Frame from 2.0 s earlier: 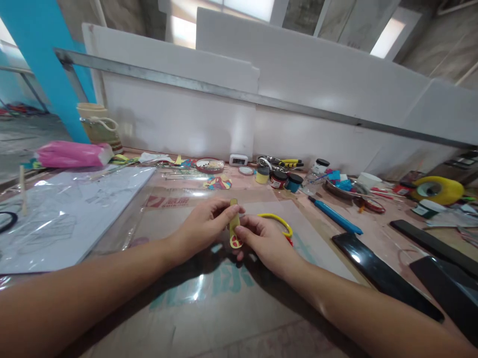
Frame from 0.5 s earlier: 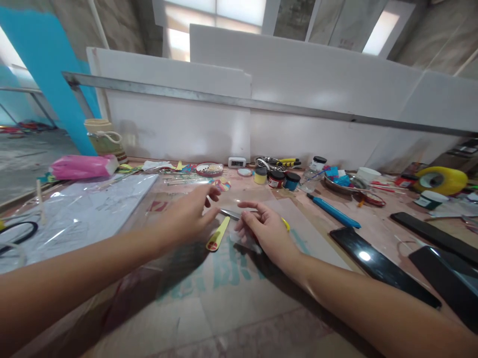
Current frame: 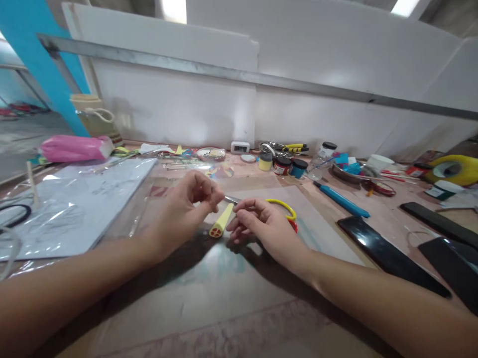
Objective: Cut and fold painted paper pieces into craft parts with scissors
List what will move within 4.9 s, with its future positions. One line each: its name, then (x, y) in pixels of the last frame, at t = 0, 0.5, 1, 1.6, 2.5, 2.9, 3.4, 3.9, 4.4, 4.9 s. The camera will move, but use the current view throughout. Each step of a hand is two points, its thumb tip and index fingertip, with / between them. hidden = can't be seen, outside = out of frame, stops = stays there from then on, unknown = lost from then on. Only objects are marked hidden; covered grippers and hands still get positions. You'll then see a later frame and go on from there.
left hand: (224, 198)/(210, 201) (224, 205)/(221, 204) (230, 210)/(228, 185) (232, 220)/(233, 215) (229, 217)/(231, 202) (226, 217)/(233, 209) (229, 221)/(233, 218) (231, 224)/(239, 219) stops
right hand: (233, 211)/(237, 212) (224, 221)/(230, 226) (231, 208)/(237, 222) (235, 209)/(236, 218) (239, 208)/(241, 212) (238, 213)/(240, 221) (237, 218)/(237, 220) (235, 214)/(233, 228) (234, 213)/(235, 230) (229, 221)/(230, 227)

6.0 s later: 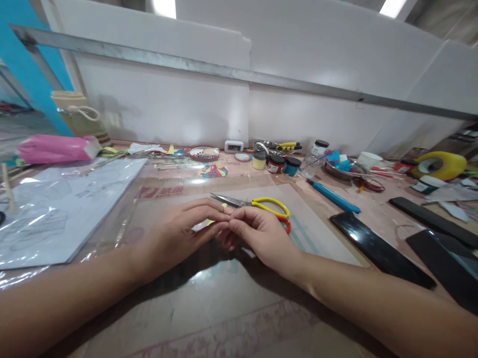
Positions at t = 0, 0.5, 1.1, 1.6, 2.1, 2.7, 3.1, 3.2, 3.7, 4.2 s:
left hand: (224, 224)/(229, 223) (222, 224)/(227, 223) (222, 225)/(231, 222) (221, 220)/(228, 221) (226, 218)/(230, 221) (227, 217)/(230, 222) (227, 217)/(226, 223) (227, 217)/(226, 223) (227, 215)/(227, 225) (223, 218)/(229, 220)

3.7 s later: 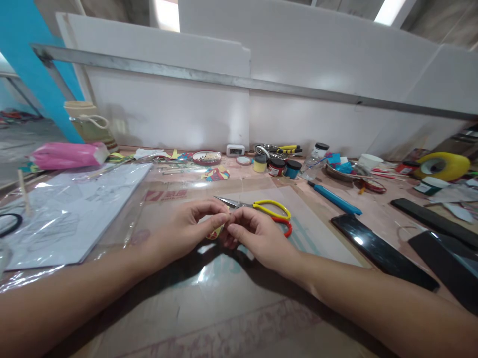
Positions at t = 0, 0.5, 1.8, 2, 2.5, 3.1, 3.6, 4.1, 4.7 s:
left hand: (229, 216)/(230, 227) (225, 220)/(231, 221) (225, 218)/(231, 220) (227, 219)/(232, 221) (224, 217)/(231, 221) (227, 224)/(233, 225) (224, 220)/(224, 226) (225, 226)/(226, 228) (211, 191)/(209, 201)
right hand: (221, 227)/(227, 229) (226, 221)/(228, 227) (224, 223)/(228, 226) (224, 222)/(229, 227) (223, 224)/(227, 227) (225, 229)/(227, 231) (224, 231)/(222, 239) (222, 232)/(226, 237) (226, 233)/(230, 236)

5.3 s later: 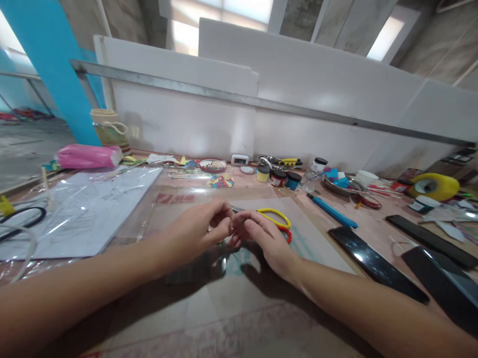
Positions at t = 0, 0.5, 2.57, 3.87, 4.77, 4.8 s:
left hand: (232, 221)/(229, 228) (222, 204)/(222, 210) (208, 210)/(198, 210) outside (220, 162)/(221, 181) (218, 161)/(220, 182)
right hand: (240, 222)/(234, 225) (238, 219)/(240, 225) (238, 217)/(234, 219) (233, 218)/(234, 222) (241, 209)/(241, 212) (241, 209)/(241, 212)

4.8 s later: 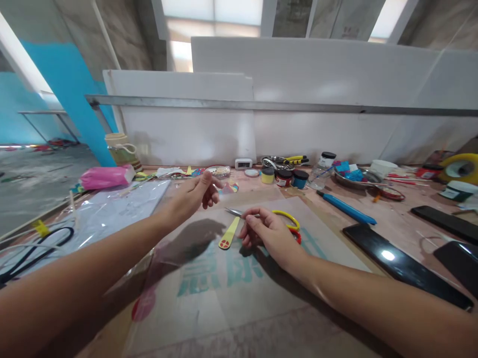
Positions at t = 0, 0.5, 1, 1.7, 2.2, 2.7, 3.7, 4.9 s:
yellow paper strip with red motif: (229, 233) (229, 233) (231, 239) (241, 237) (228, 261) (232, 236) (229, 248) (229, 251)
left hand: (215, 171)/(221, 190) (212, 192)/(212, 202) (207, 194)/(206, 201) (222, 219)/(220, 222) (222, 225)/(223, 228) (220, 222)/(225, 229) (227, 225)/(221, 229) (225, 227)/(222, 224)
right hand: (242, 215)/(244, 218) (241, 220)/(243, 219) (218, 261)/(220, 246) (253, 246)/(227, 233) (242, 267)/(222, 262) (239, 250)/(227, 239) (234, 261)/(233, 265) (238, 261)/(227, 265)

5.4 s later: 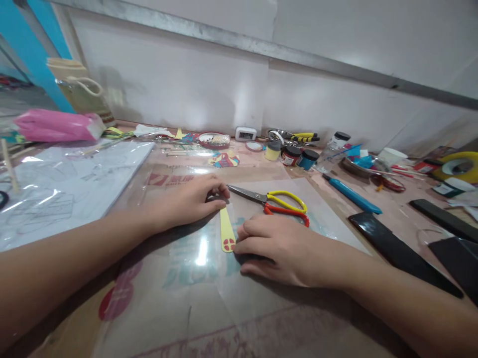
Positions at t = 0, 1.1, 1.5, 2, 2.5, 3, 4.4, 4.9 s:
yellow paper strip with red motif: (226, 229) (243, 211) (254, 189) (238, 207) (237, 210) (235, 212) (241, 208) (235, 213)
left hand: (227, 202)/(226, 202) (229, 214)/(235, 220) (229, 194)/(231, 164) (238, 197)/(232, 211) (234, 185)/(231, 204) (234, 189)/(232, 207) (237, 192)/(233, 203) (230, 190)/(227, 203)
right hand: (240, 268)/(234, 258) (273, 194)/(249, 189) (250, 203)/(256, 203) (237, 221)/(247, 220) (234, 225)/(246, 222) (233, 229)/(246, 226) (234, 225)/(243, 227) (235, 231)/(241, 235)

